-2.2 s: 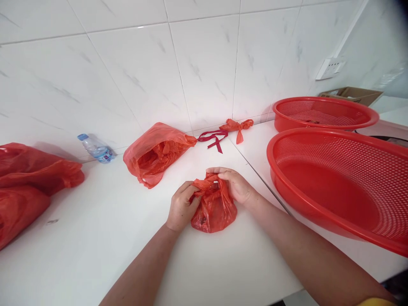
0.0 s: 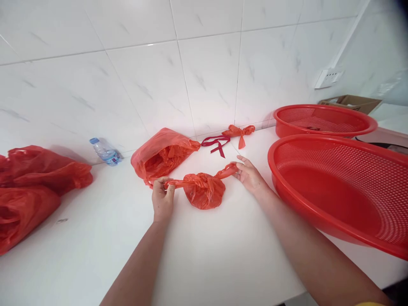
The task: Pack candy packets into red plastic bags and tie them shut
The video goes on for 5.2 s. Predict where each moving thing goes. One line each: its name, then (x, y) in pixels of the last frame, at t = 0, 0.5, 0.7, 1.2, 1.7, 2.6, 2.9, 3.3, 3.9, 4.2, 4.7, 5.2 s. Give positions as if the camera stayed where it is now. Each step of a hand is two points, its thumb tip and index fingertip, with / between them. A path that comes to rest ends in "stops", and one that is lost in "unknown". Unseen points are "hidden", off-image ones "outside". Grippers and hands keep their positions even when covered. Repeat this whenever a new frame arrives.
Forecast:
small red plastic bag: (204, 190) (202, 193) (204, 198) (163, 210) (72, 206) (98, 201) (99, 222) (71, 235) stops
left hand: (172, 183)/(170, 181) (179, 186)/(178, 178) (203, 206)/(189, 178) (156, 211)/(156, 209) (44, 213)/(41, 211) (86, 200)/(83, 196) (97, 235)/(92, 216) (121, 227)/(121, 217) (175, 176)/(174, 171) (173, 173)/(176, 172) (181, 164)/(178, 154) (178, 167)/(176, 160)
right hand: (237, 165)/(238, 158) (222, 173)/(222, 169) (206, 184)/(208, 176) (200, 200)/(199, 192) (198, 205)/(194, 204) (195, 198)/(190, 190) (193, 197)/(188, 191) (185, 190)/(183, 187) (181, 166)/(177, 155) (176, 167)/(175, 159) unknown

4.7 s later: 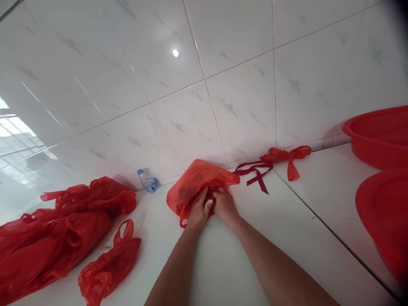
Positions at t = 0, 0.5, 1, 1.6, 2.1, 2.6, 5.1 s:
small red plastic bag: hidden (249, 211) (201, 225) (225, 255) (246, 225) (252, 231) (231, 228)
red plastic bag stuffed with spare bags: (198, 187) (186, 189) (184, 193) stops
left hand: (212, 200)/(209, 186) (209, 203)/(206, 193) (209, 233)/(216, 231) (212, 241)/(217, 234) (199, 227)/(197, 224) (208, 238)/(205, 234) (218, 238)/(214, 235)

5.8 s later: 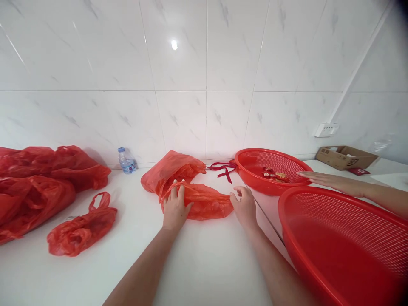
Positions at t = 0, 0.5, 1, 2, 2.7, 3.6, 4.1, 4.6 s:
small red plastic bag: (204, 202) (204, 200) (208, 194) (217, 213) (210, 215) (206, 217) (205, 217) (203, 230)
red plastic colander basket: (273, 171) (273, 171) (273, 171) (273, 171) (273, 171) (273, 171) (273, 171) (261, 202)
left hand: (189, 200)/(184, 184) (194, 197)/(179, 185) (186, 198)/(180, 188) (202, 203)/(203, 196) (208, 217)/(202, 204) (207, 217)/(204, 211) (203, 216)/(201, 207) (195, 220)/(201, 217)
right hand: (232, 192)/(233, 189) (218, 204)/(217, 196) (248, 197)/(241, 192) (217, 215)/(218, 210) (220, 203)/(223, 200) (225, 197)/(219, 199) (284, 246)/(273, 247) (313, 224)/(309, 234)

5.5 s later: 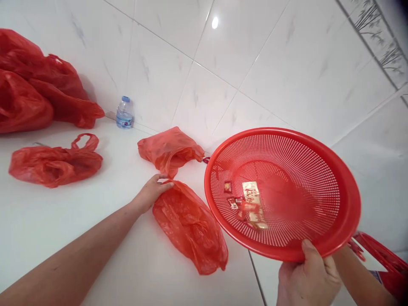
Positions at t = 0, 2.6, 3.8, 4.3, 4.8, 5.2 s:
small red plastic bag: (190, 226) (199, 222) (233, 191) (203, 226) (206, 217) (205, 206)
red plastic colander basket: (280, 192) (313, 245) stops
bunch of candy packets: (247, 205) (190, 212) hidden hidden hidden hidden
left hand: (175, 181)/(169, 177) (176, 183)/(174, 183) (202, 132)/(203, 118) (140, 206)/(151, 174) (195, 208)/(193, 201) (196, 183)/(195, 184)
right hand: (302, 238)/(308, 235) (238, 272)/(242, 255) unknown

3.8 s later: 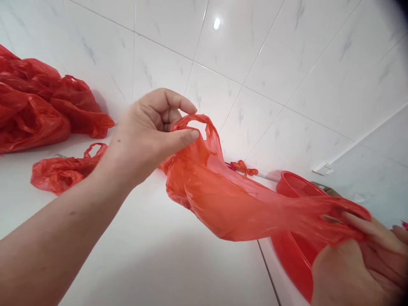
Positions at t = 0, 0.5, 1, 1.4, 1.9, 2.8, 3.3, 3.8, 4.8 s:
small red plastic bag: (236, 200) (211, 234) (213, 227) (215, 212) (214, 217) (216, 231) (216, 225) (215, 225) (223, 219)
left hand: (195, 132)/(195, 117) (137, 216)/(152, 181) (198, 217)/(196, 208) (202, 187)/(202, 188) (200, 188)/(200, 192) (214, 205)/(207, 185) (209, 194)/(213, 199) (209, 198)/(205, 194) (201, 201)/(211, 200)

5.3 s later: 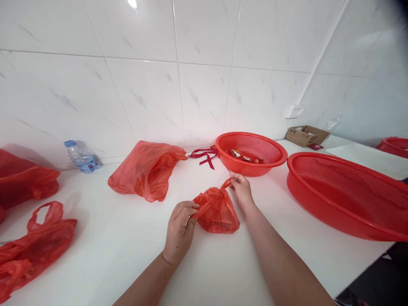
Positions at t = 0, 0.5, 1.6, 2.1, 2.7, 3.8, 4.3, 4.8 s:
small red plastic bag: (215, 212) (216, 214) (66, 256) (56, 258) (54, 266) hidden hidden hidden
small red plastic bag: hidden hidden hidden hidden hidden (188, 171) (190, 200) (188, 204)
red plastic bag stuffed with spare bags: (145, 169) (145, 169) (145, 169) (145, 169) (145, 169) (149, 166) (153, 176) (153, 176)
left hand: (193, 214)/(199, 216) (202, 227)/(207, 223) (58, 254)/(43, 240) (82, 260)/(78, 247) (160, 199)/(153, 185) (159, 194)/(152, 185) (177, 210)/(172, 189) (174, 206)/(175, 194)
right hand: (230, 179)/(230, 176) (230, 182)/(227, 180) (202, 197)/(201, 201) (199, 197)/(197, 203) (180, 191)/(176, 180) (197, 172)/(198, 167) (205, 208)/(197, 210) (203, 208)/(194, 213)

